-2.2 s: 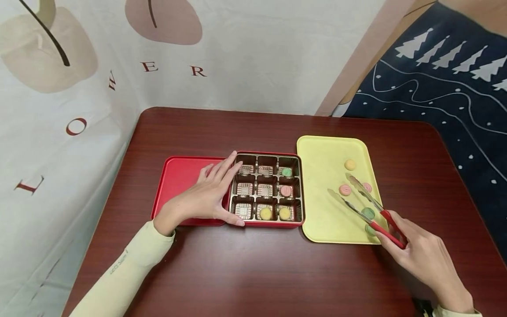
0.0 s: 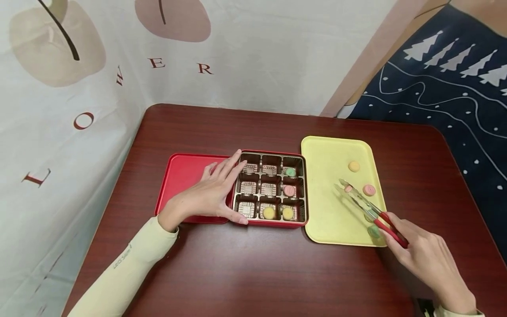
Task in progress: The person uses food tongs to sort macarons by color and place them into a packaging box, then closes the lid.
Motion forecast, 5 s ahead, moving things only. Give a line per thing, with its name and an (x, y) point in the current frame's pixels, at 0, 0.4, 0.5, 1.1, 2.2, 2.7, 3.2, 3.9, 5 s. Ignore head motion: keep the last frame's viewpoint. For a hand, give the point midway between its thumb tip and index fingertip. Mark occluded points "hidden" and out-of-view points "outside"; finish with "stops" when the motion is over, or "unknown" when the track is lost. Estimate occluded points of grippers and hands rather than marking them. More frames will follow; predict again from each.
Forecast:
red-handled metal tongs: (374, 215) (359, 206) (355, 203) (324, 192) (301, 198) (302, 198) (329, 191) (356, 183) (380, 184)
pink macaron: (349, 188) (334, 183) (330, 180) (297, 174) (273, 184) (269, 188) stops
right hand: (381, 226) (366, 218) (363, 214) (330, 204) (306, 206) (308, 206) (337, 205) (363, 198) (384, 199)

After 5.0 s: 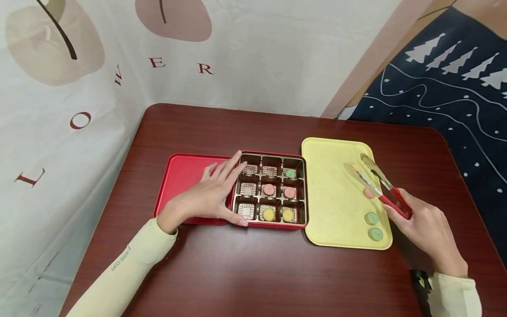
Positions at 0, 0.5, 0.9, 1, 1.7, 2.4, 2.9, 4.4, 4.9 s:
red-handled metal tongs: (381, 187) (381, 189) (382, 190) (382, 190) (386, 192) (375, 183) (362, 179) (294, 199) (281, 212)
yellow macaron: (356, 167) (356, 167) (357, 167) (359, 167) hidden hidden hidden (267, 186) (253, 201)
right hand: (384, 202) (386, 202) (386, 203) (386, 203) (390, 203) (378, 196) (364, 191) (301, 207) (290, 218)

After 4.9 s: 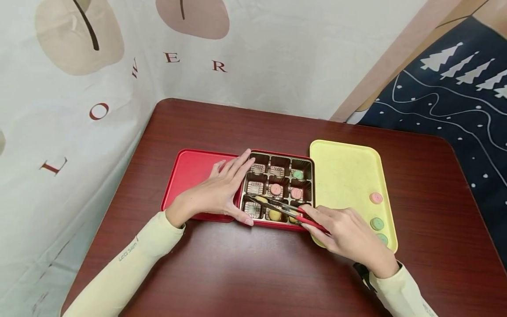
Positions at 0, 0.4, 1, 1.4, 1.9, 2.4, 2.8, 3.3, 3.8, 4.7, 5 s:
red-handled metal tongs: (289, 212) (287, 216) (293, 216) (320, 208) (367, 210) (392, 216) (397, 220) (399, 225) (401, 224) (398, 211) (383, 196)
yellow macaron: (261, 200) (258, 204) (251, 207) stops
pink macaron: (376, 197) (376, 197) (376, 197) (376, 197) (376, 197) (376, 197) (376, 197) (376, 197) (382, 198) (377, 186) (360, 171)
right hand: (298, 219) (294, 223) (300, 223) (325, 218) (372, 222) (395, 230) (399, 235) (403, 238) (407, 237) (402, 226) (388, 210)

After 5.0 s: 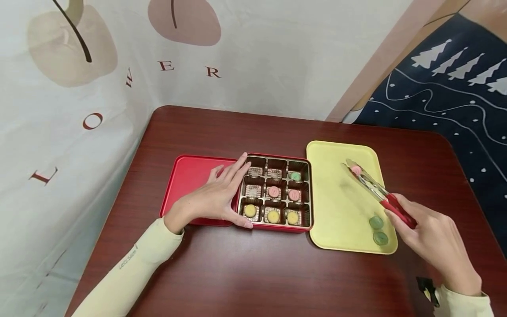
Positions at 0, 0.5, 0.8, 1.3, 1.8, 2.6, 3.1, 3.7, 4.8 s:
red-handled metal tongs: (380, 194) (337, 185) (319, 185) (295, 190) (286, 197) (291, 194) (310, 190) (368, 196) (411, 244)
pink macaron: (356, 170) (311, 164) (292, 166) (268, 176) (259, 184) (255, 190) stops
right hand: (386, 208) (343, 196) (325, 195) (301, 200) (292, 204) (297, 202) (316, 201) (372, 210) (417, 258)

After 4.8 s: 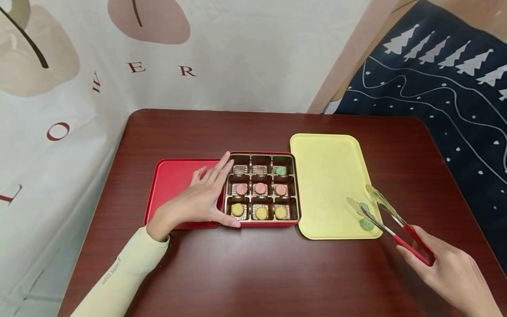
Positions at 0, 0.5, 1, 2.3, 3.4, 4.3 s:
red-handled metal tongs: (394, 226) (394, 236) (392, 240) (383, 234) (373, 214) (346, 174)
green macaron: (363, 209) (363, 209) (361, 208) (350, 205) hidden (325, 159)
right hand: (401, 240) (401, 251) (396, 256) (389, 248) (377, 226) (352, 186)

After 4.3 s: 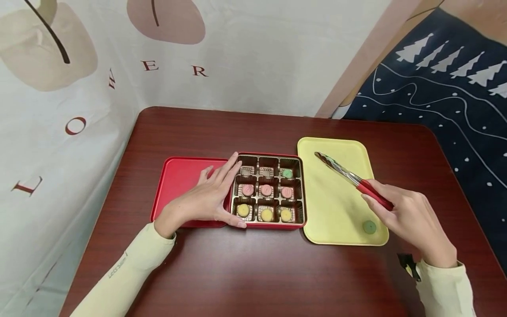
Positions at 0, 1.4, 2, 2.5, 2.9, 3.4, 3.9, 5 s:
red-handled metal tongs: (354, 180) (297, 176) (311, 176) (383, 194) (400, 224) (401, 252) (401, 256) (397, 249)
green macaron: (333, 164) (273, 165) (266, 171) stops
right hand: (359, 192) (304, 185) (318, 191) (385, 216) (403, 244) (406, 269) (404, 275) (404, 273)

